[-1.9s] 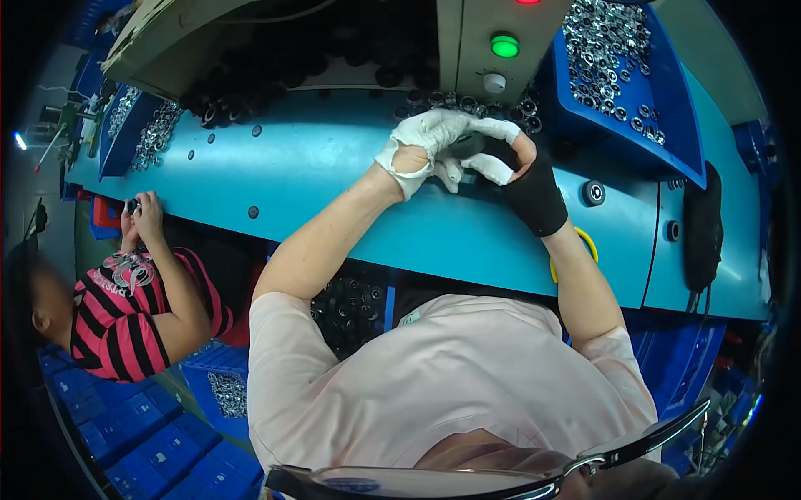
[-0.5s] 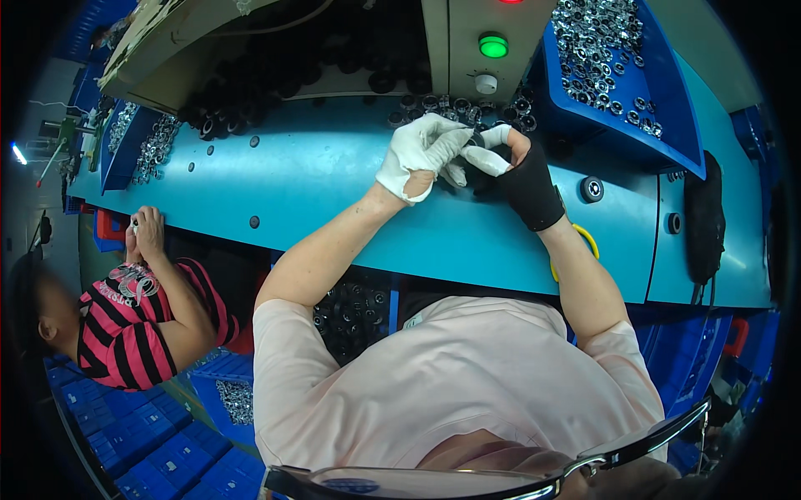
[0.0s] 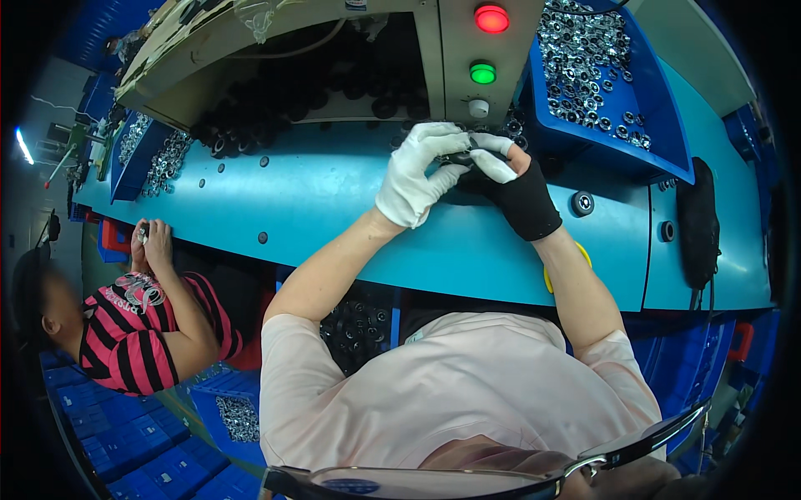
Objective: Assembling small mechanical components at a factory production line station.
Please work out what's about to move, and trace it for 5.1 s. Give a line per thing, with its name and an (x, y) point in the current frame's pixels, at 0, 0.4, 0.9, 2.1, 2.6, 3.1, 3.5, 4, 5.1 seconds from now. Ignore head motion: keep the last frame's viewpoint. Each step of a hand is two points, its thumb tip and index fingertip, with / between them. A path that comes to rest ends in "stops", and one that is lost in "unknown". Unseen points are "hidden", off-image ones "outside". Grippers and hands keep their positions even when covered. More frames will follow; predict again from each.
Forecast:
left hand: (460, 169)/(459, 139) (462, 161)/(458, 132) (455, 161)/(457, 151) (430, 58)/(429, 35) (407, 25)/(407, 3) (392, 37)/(399, 17) (384, 44)/(389, 21) (389, 88)/(402, 80) (427, 147)/(450, 139)
right hand: (475, 162)/(473, 138) (473, 163)/(472, 142) (456, 188)/(460, 160) (463, 187)/(453, 163) (469, 198)/(443, 167) (451, 192)/(441, 149) (440, 189)/(430, 159) (464, 170)/(457, 148) (459, 171)/(466, 143)

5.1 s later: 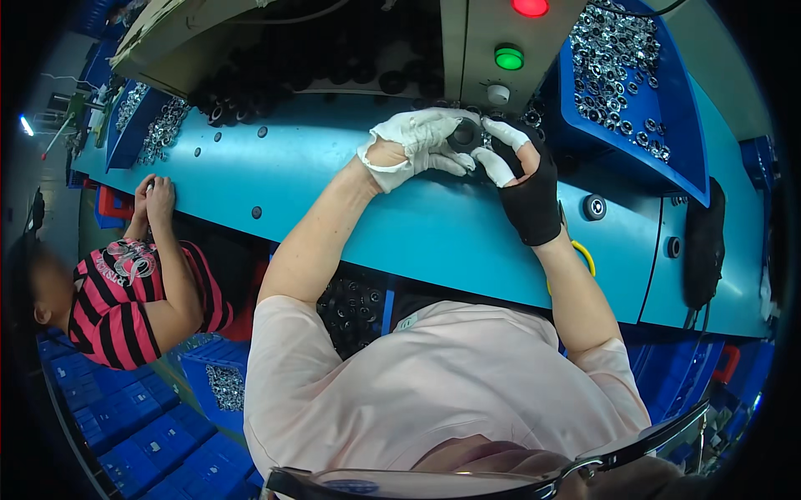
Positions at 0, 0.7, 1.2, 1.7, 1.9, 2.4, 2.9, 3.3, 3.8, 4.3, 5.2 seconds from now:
small black rubber tire: (464, 135) (447, 125) (463, 127) (471, 120) (468, 119) (469, 122) (473, 127) (473, 130) (469, 122) (472, 120) (467, 129)
left hand: (449, 125)/(471, 119) (444, 133)/(474, 116) (453, 116)/(464, 111) (466, 133)/(467, 101) (465, 135)/(464, 101) (466, 138)/(467, 104) (458, 114)/(469, 108) (459, 117)/(468, 115) (464, 138)/(470, 113) (462, 134)/(463, 108) (455, 126)/(471, 119)

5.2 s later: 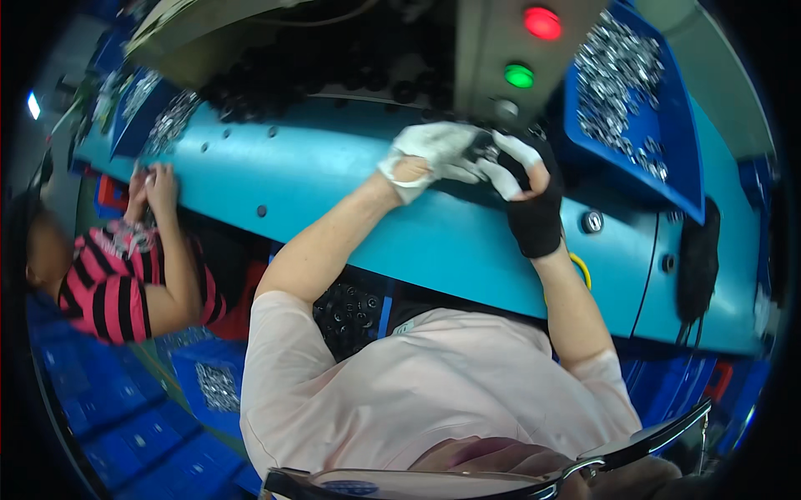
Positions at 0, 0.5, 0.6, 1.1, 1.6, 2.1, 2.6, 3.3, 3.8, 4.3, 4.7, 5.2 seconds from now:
small black rubber tire: (479, 145) (499, 155) (505, 158) (508, 164) (510, 167) (513, 169) (498, 162) (488, 167) (492, 158) (494, 153) (494, 157) hidden
left hand: (469, 140)/(483, 137) (511, 174)/(502, 151) (510, 180)/(506, 152) (504, 178)/(496, 162) (511, 173)/(504, 166) (504, 170)/(494, 156) (485, 147)/(492, 151) (484, 144)/(490, 140) (476, 134)/(488, 137) (480, 125)/(491, 132) (489, 142)/(495, 140) (347, 293)/(352, 281)
right hand: (495, 167)/(504, 140) (503, 173)/(505, 140) (503, 174)/(505, 138) (501, 179)/(504, 157) (508, 176)/(507, 161) (499, 184)/(499, 148) (489, 172)/(497, 156) (481, 178)/(492, 141) (484, 173)/(499, 133) (485, 167)/(497, 135) (486, 171)/(497, 130) (520, 155)/(525, 134)

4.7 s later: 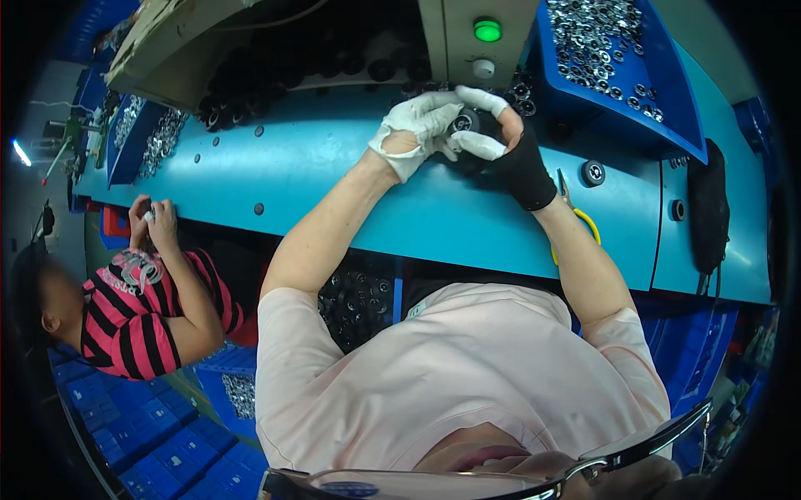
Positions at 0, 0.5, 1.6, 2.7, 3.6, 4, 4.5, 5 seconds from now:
left hand: (454, 109)/(461, 105) (346, 292)/(349, 279) outside (433, 85)/(460, 103) (437, 95)/(455, 92) (462, 129)/(447, 84) (465, 140)/(452, 87) (467, 139)/(449, 86)
right hand: (457, 140)/(460, 94) (490, 115)/(491, 93) (486, 141)/(464, 115) (480, 124)/(483, 94) (471, 130)/(479, 106) (476, 128)/(479, 101) unknown

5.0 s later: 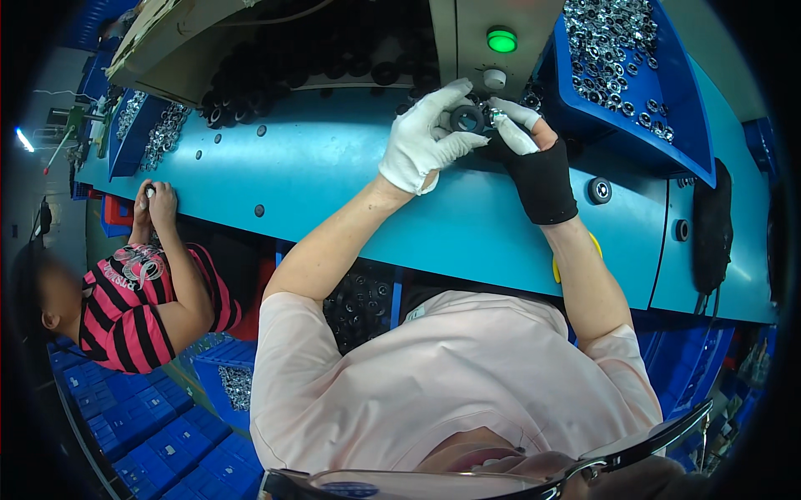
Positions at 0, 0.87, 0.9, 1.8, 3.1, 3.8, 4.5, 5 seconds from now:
left hand: (479, 145)/(465, 90) (477, 144)/(471, 97) (476, 143)/(471, 96) (456, 99)/(471, 128) (447, 90)/(474, 122) (433, 86)/(469, 120) (454, 92)/(472, 114) (451, 93)/(475, 121)
right hand: (499, 124)/(492, 106) (491, 130)/(494, 106) (491, 130)/(495, 105) (487, 135)/(489, 107) (480, 144)/(488, 113) (493, 133)/(499, 108) (487, 139)/(491, 107) (486, 138)/(492, 107)

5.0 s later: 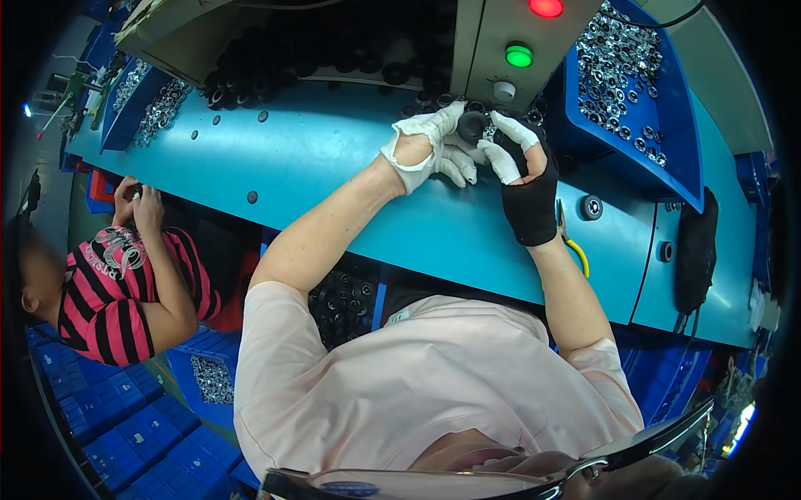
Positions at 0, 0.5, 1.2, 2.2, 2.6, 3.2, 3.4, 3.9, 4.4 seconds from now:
small black rubber tire: (472, 125) (476, 120) (467, 120) (477, 129) (483, 134) (476, 150) (477, 160) (483, 153) (478, 144)
chrome wheel hub: (489, 130) (492, 134) (489, 132) (482, 133) hidden hidden hidden (481, 153) (478, 144)
left hand: (455, 100)/(474, 129) (468, 119)/(473, 111) (466, 140)/(464, 94) (478, 145)/(481, 114) (486, 147)/(481, 124) (475, 164)/(474, 140) (481, 175)/(478, 148) (474, 140)/(476, 140) (468, 130)/(472, 125)
right hand: (486, 149)/(495, 118) (487, 150)/(495, 120) (486, 150)/(492, 119) (486, 148)/(489, 118) (481, 158)/(497, 117) (470, 171)/(487, 151) (474, 179)/(489, 160) (468, 169)/(479, 149) (470, 159)/(481, 134)

